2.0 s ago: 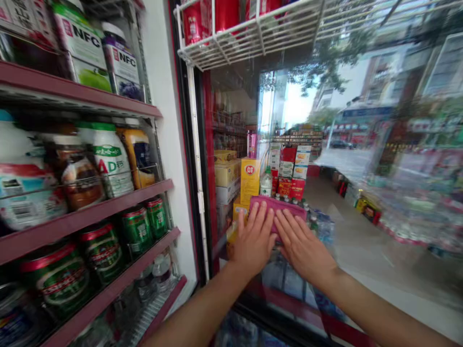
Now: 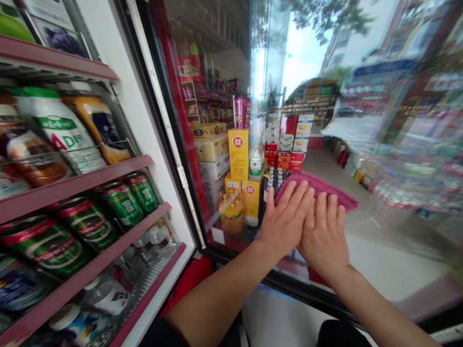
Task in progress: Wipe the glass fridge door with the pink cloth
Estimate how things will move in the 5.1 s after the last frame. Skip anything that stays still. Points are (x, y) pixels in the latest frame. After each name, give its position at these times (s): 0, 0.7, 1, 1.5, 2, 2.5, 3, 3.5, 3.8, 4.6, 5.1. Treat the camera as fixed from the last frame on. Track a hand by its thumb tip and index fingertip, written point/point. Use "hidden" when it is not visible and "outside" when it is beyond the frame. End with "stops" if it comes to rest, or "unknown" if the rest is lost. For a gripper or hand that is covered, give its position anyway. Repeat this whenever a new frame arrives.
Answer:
pink cloth: (315, 196) (219, 182) (239, 175) (330, 158) (367, 173) (275, 155) (333, 143) (442, 171) (372, 165) (404, 140) outside
left hand: (306, 213)/(311, 190) (229, 199)/(216, 175) (248, 196)/(237, 171) (328, 183)/(338, 152) (354, 196)/(381, 170) (285, 181)/(276, 149) (344, 172)/(337, 135) (414, 203)/(447, 165) (350, 196)/(368, 165) (379, 192)/(384, 151) (446, 211)/outside
right hand: (301, 224)/(309, 198) (231, 202)/(218, 183) (252, 200)/(240, 179) (316, 190)/(330, 163) (341, 204)/(366, 179) (280, 185)/(275, 158) (327, 185)/(335, 145) (404, 210)/(444, 170) (350, 193)/(366, 161) (367, 158)/(393, 121) (443, 174)/outside

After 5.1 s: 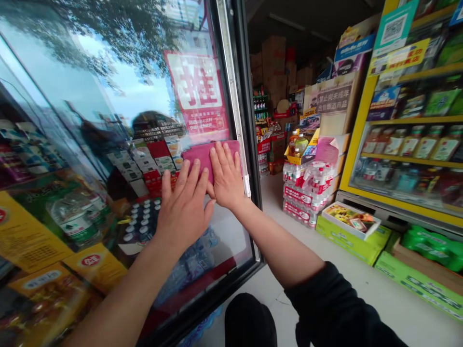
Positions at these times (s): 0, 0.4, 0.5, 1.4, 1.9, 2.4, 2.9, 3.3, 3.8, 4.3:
pink cloth: (211, 162) (217, 177) (219, 182) (226, 203) (168, 231) (43, 288) (173, 223) (85, 270) outside outside
left hand: (213, 197)/(207, 170) (215, 212)/(213, 186) (217, 217)/(214, 191) (221, 238)/(221, 213) (145, 314)/(108, 294) outside outside outside outside outside
right hand: (206, 175)/(209, 150) (212, 190)/(215, 167) (214, 195)/(217, 173) (220, 213)/(228, 193) (151, 253)/(164, 221) (31, 328)/outside (169, 244)/(162, 220) (76, 302)/(54, 281) outside unknown

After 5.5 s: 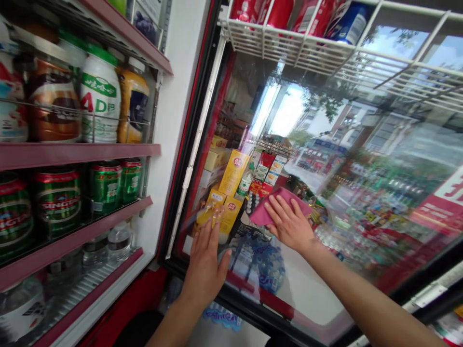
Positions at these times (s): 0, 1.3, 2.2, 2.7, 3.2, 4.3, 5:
pink cloth: (281, 209) (223, 139) (380, 195) (241, 164) (242, 152) (419, 171) (415, 203)
left hand: (225, 248)/(219, 222) (209, 235)/(202, 210) (252, 198)/(251, 170) (233, 186)/(230, 157) (232, 177)/(231, 149) (339, 207)/(341, 176) (356, 226)/(360, 194)
right hand: (265, 225)/(264, 204) (209, 160)/(207, 129) (345, 194)/(384, 177) (226, 176)/(225, 154) (233, 165)/(231, 139) (389, 168)/(442, 153) (388, 193)/(440, 190)

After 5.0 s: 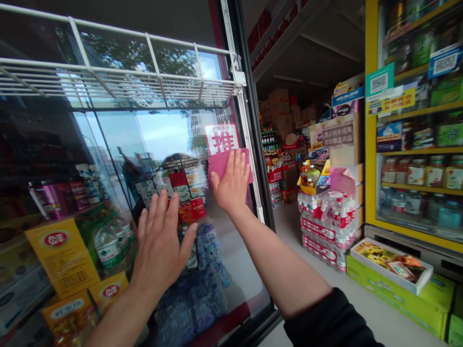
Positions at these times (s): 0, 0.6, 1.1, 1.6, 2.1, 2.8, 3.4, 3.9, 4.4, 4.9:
pink cloth: (229, 168) (234, 193) (236, 204) (219, 211) (129, 253) (219, 196) (82, 231) (194, 184) (203, 172) (112, 169)
left hand: (193, 224)/(177, 195) (206, 240)/(192, 211) (211, 248)/(202, 219) (164, 267)/(147, 236) (100, 299)/(74, 266) (113, 281)/(83, 251) (77, 288)/(37, 257) (90, 273)/(59, 242) (70, 283)/(24, 256) (32, 301)/outside
right hand: (213, 172)/(232, 152) (218, 200)/(236, 180) (222, 212)/(237, 191) (203, 218)/(222, 197) (95, 300)/(84, 267) (204, 202)/(219, 179) (45, 274)/(21, 245) (181, 207)/(177, 178) (193, 189)/(195, 159) (98, 200)/(77, 159)

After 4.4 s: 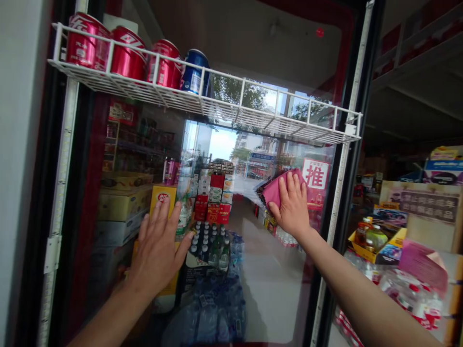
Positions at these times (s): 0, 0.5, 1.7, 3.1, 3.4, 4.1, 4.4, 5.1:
pink cloth: (283, 191) (230, 167) (104, 212) (105, 249) (138, 252) (237, 250) (261, 249) (156, 232)
left hand: (189, 232)/(180, 203) (172, 232)/(160, 204) (97, 279)/(74, 250) (94, 311)/(69, 282) (119, 297)/(96, 270) (198, 285)/(184, 256) (222, 294)/(211, 261) (163, 283)/(145, 254)
right hand: (268, 201)/(280, 178) (211, 184)/(216, 154) (87, 239)/(75, 204) (85, 280)/(71, 248) (123, 285)/(106, 251) (224, 273)/(219, 247) (245, 269)/(245, 244) (148, 255)/(130, 234)

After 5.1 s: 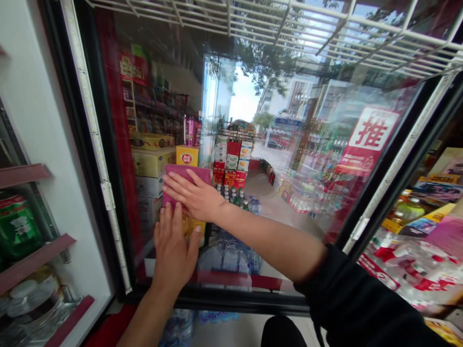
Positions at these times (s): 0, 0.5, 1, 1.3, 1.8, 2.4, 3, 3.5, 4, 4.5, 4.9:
pink cloth: (186, 187) (210, 170) (285, 167) (317, 173) (331, 197) (222, 195) (277, 210) (323, 214) (291, 221) (224, 204) (232, 206)
left hand: (197, 228)/(180, 204) (204, 221)/(185, 196) (239, 225)/(226, 199) (252, 227)/(241, 199) (255, 231)/(245, 203) (222, 234)/(206, 209) (251, 246)/(243, 218) (257, 249)/(253, 220) (238, 248)/(229, 221) (217, 248)/(205, 221) (205, 248)/(192, 223)
right hand: (182, 206)/(164, 187) (204, 191)/(188, 166) (266, 187)/(269, 157) (293, 188)/(309, 161) (308, 194)/(340, 184) (209, 207)/(213, 184) (261, 224)/(266, 202) (300, 222)/(320, 204) (271, 225)/(294, 211) (209, 219)/(213, 197) (222, 227)/(215, 205)

